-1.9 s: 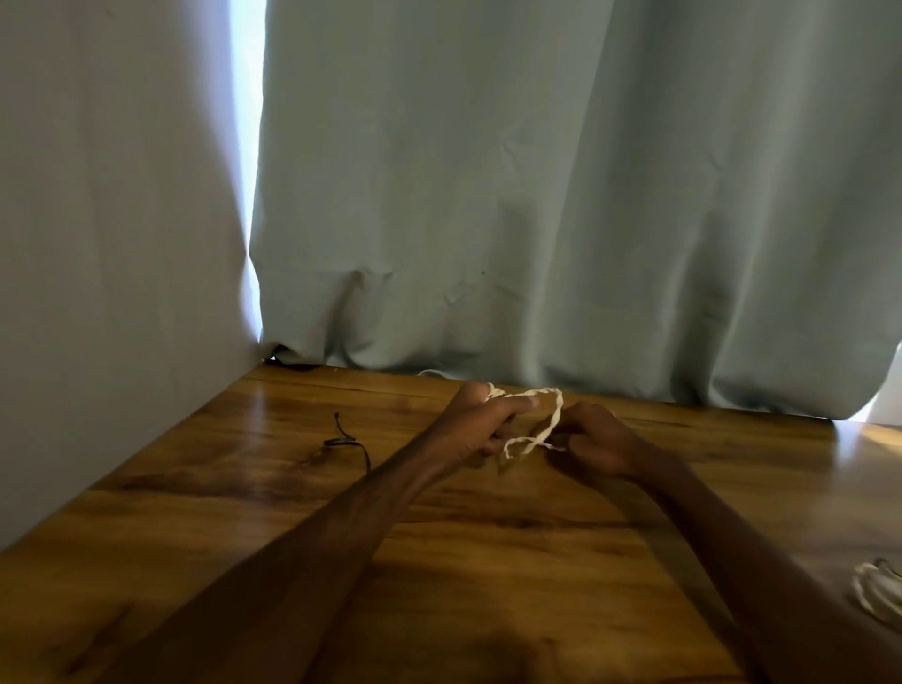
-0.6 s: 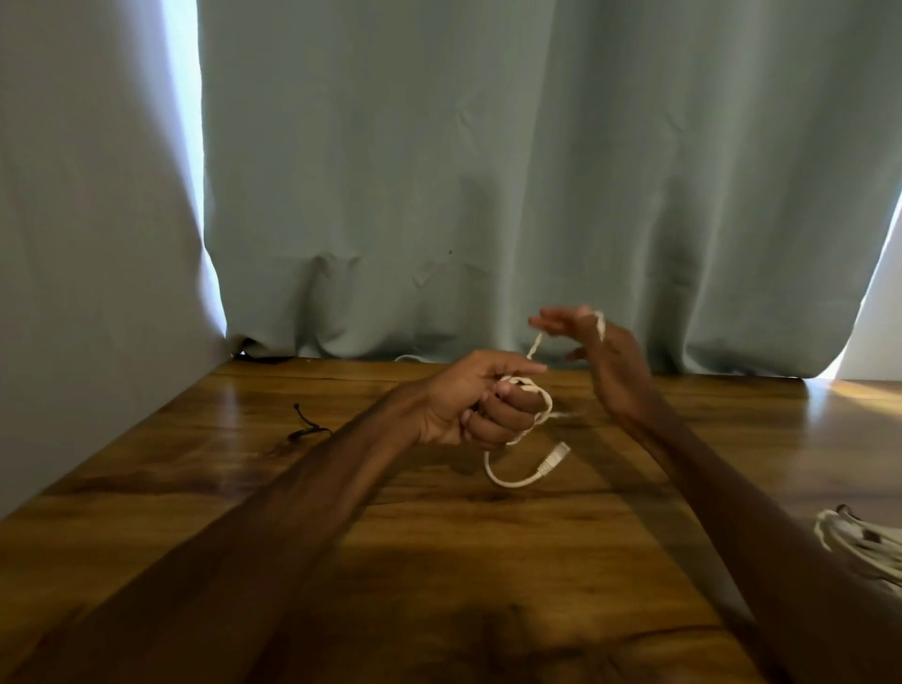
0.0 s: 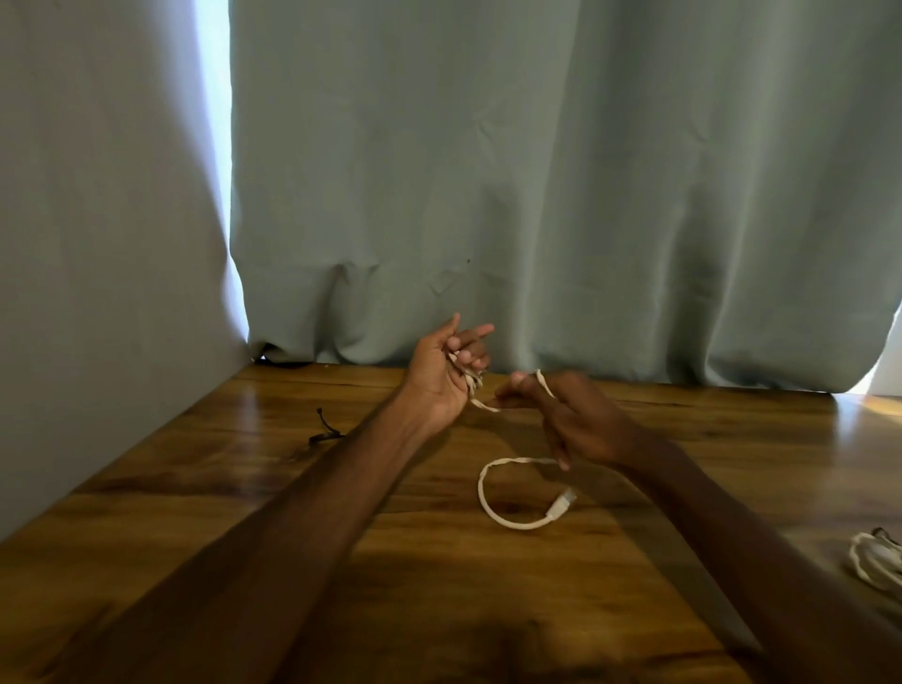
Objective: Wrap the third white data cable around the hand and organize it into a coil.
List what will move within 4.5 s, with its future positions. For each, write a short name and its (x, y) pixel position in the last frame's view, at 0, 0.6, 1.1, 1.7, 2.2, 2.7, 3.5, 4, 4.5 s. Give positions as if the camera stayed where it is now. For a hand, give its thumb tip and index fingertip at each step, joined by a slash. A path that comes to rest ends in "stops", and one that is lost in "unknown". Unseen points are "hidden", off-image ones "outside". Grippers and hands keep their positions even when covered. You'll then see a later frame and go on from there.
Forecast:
white twisted data cable: (475, 386) (459, 379) (457, 388) (524, 398) (536, 385) (490, 377) (469, 385) (519, 389) (513, 385)
left hand: (462, 321)/(494, 332) (437, 324)/(449, 349) (451, 323)/(462, 354) (523, 328)/(543, 395) (545, 343)/(556, 392) (499, 323)/(506, 349) (479, 333)/(480, 359) (537, 337)/(535, 399) (528, 350)/(533, 393)
right hand: (519, 376)/(503, 406) (479, 377)/(485, 415) (466, 394)/(467, 405) (534, 330)/(531, 369) (555, 337)/(550, 360) (508, 418)/(498, 426) (507, 381)/(515, 401) (549, 350)/(533, 344) (581, 343)/(554, 322)

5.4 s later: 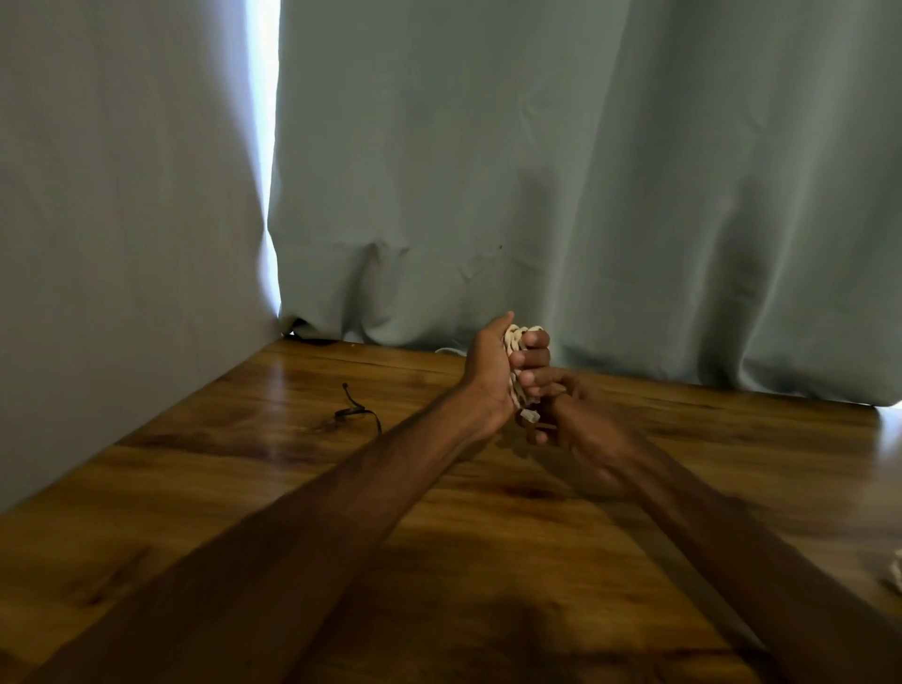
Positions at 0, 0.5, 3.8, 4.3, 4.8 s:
white twisted data cable: (516, 360) (501, 356) (580, 410) (578, 404) (466, 333)
left hand: (517, 320)/(529, 346) (477, 310)/(503, 336) unknown
right hand: (525, 400)/(507, 386) (501, 398)/(500, 395) (604, 363)/(591, 390) (607, 352)/(599, 389) (511, 355)/(485, 378)

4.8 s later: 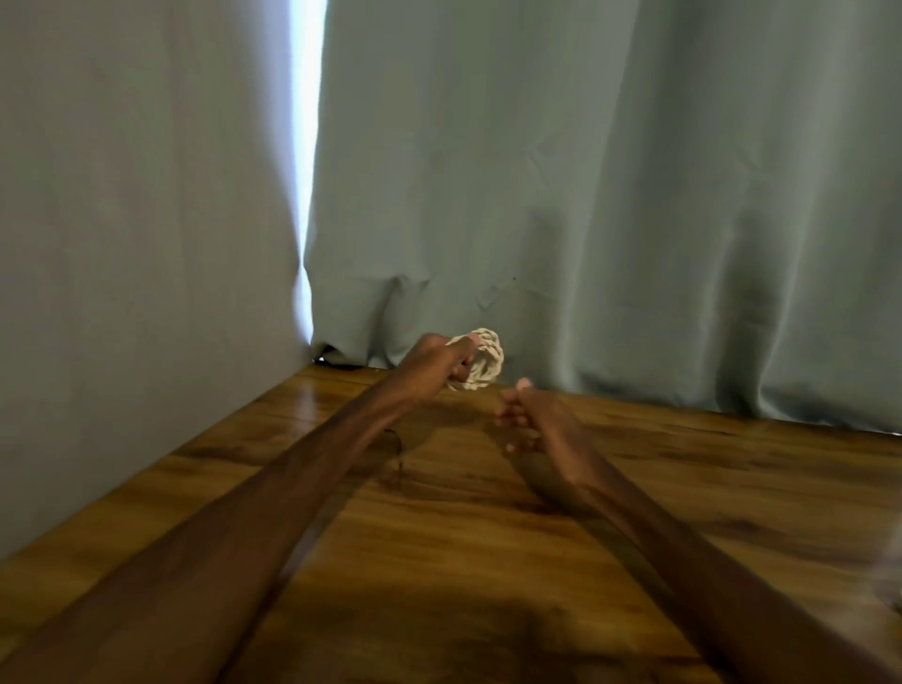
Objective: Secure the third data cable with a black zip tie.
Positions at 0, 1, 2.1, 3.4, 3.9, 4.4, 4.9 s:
white twisted data cable: (479, 358) (401, 366) (438, 381) (455, 381) (447, 374) (429, 375) (414, 383)
black zip tie: (397, 441) (403, 418) (421, 417) (442, 410) (429, 405) (432, 396) (399, 390)
left hand: (477, 339)/(473, 366) (393, 340)/(396, 368) (410, 356)/(415, 393) (445, 357)/(452, 381) (431, 346)/(433, 378) (407, 343)/(405, 353) (398, 374)/(398, 350)
right hand: (520, 378)/(496, 400) (430, 393)/(423, 388) (442, 396)/(437, 409) (447, 395)/(478, 380) (432, 399)/(443, 379) (440, 401)/(430, 417) (436, 387)/(414, 390)

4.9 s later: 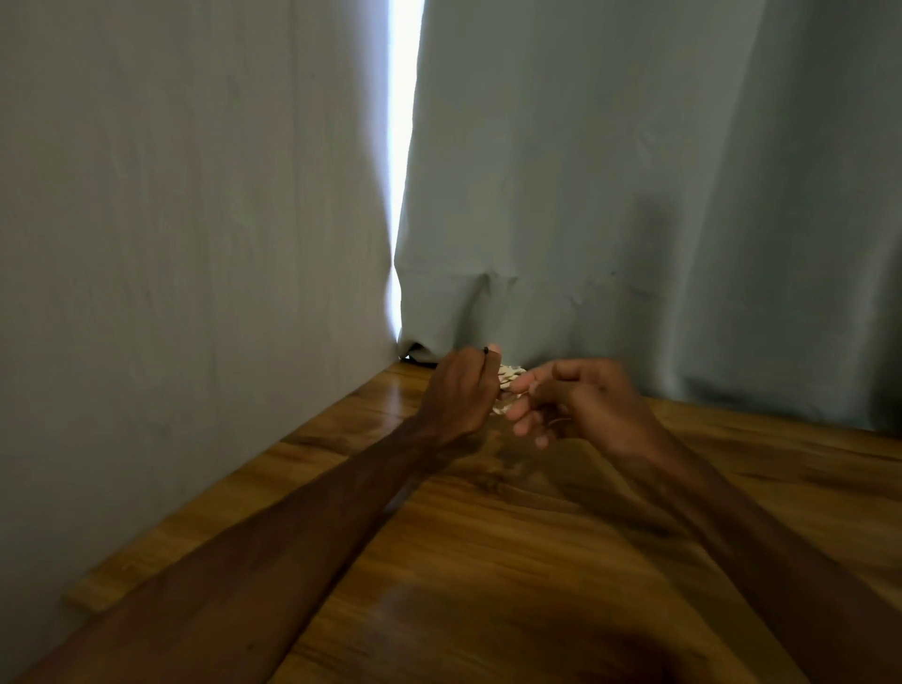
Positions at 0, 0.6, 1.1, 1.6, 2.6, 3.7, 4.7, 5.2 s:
white twisted data cable: (509, 384) (574, 439) (596, 444) (609, 458) (605, 445) (534, 405) (542, 431) (526, 398)
black zip tie: (505, 389) (574, 337) (588, 350) (589, 409) hidden hidden (533, 400) (511, 404)
left hand: (492, 374)/(492, 349) (553, 395)/(548, 400) (586, 383)/(581, 426) (583, 384)/(587, 416) (570, 377)/(573, 402) (504, 356)/(507, 382) (519, 393)/(539, 402) (514, 391)/(514, 410)
right hand: (539, 388)/(515, 390) (581, 342)/(567, 348) (589, 343)/(580, 351) (594, 397)/(588, 402) (595, 411)/(606, 436) (540, 409)/(542, 425) (552, 403)/(546, 378) (504, 448)/(502, 445)

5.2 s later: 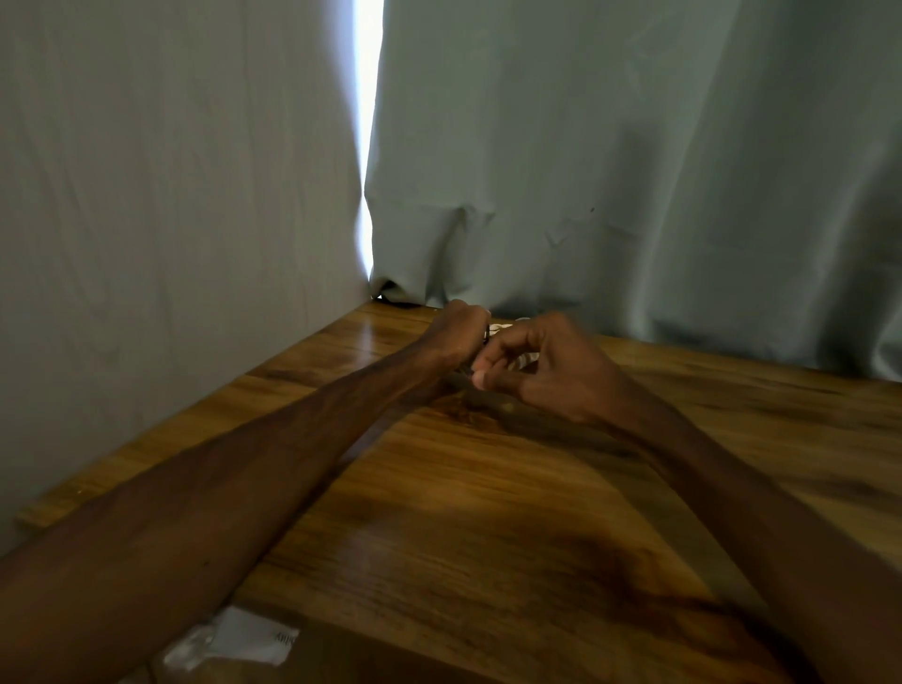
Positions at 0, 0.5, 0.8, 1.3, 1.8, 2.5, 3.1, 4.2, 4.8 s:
white twisted data cable: (500, 336) (521, 381) (551, 389) (577, 379) (586, 396) (524, 365) (523, 335) (520, 381) (535, 364)
black zip tie: (485, 338) (508, 334) (546, 324) (566, 320) (542, 337) (511, 357) hidden (517, 329) (542, 329)
left hand: (489, 328)/(488, 348) (508, 333)/(506, 356) (545, 320)/(540, 360) (550, 310)/(544, 351) (560, 309)/(570, 351) (490, 295)/(496, 331) (478, 297)/(486, 329) (497, 320)/(512, 344) (514, 335)/(537, 344)
right hand: (477, 378)/(475, 375) (507, 321)/(508, 315) (549, 300)/(550, 311) (557, 338)/(565, 344) (562, 363)/(560, 374) (547, 294)/(545, 326) (517, 358)/(505, 385) (514, 347)/(523, 334) (547, 338)/(551, 328)

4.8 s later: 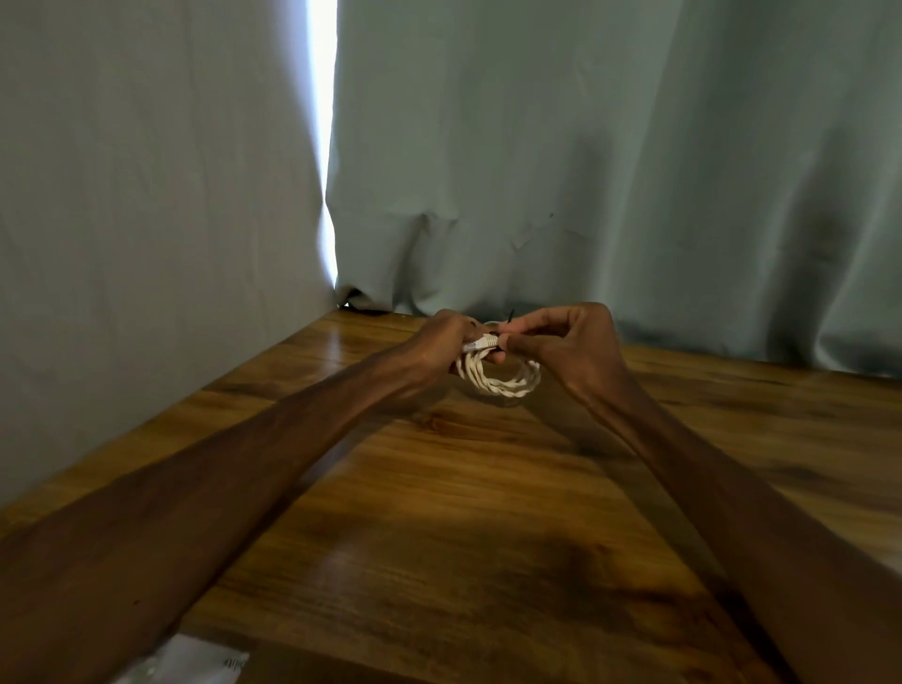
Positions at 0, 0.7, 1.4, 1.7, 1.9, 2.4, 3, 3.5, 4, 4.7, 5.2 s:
white twisted data cable: (498, 367) (503, 361) (504, 349) (506, 352) (498, 353) (499, 354) (497, 351) (503, 354) (513, 361) (514, 373) (500, 373)
left hand: (477, 339)/(500, 347) (495, 330)/(501, 329) (493, 320)/(500, 310) (494, 324)/(501, 312) (495, 320)/(497, 307) (511, 328)/(515, 332) (495, 321)/(488, 318) (492, 321)/(487, 318) (498, 327)/(495, 325) (500, 338)/(501, 333) (501, 340)/(495, 337)
right hand: (507, 341)/(511, 331) (513, 334)/(517, 326) (510, 313)/(514, 307) (509, 316)/(515, 305) (508, 325)/(515, 305) (506, 329)/(506, 315) (511, 317)/(525, 310) (511, 321)/(516, 307) (521, 321)/(520, 310) (518, 328)/(516, 321) (514, 335)/(514, 323)

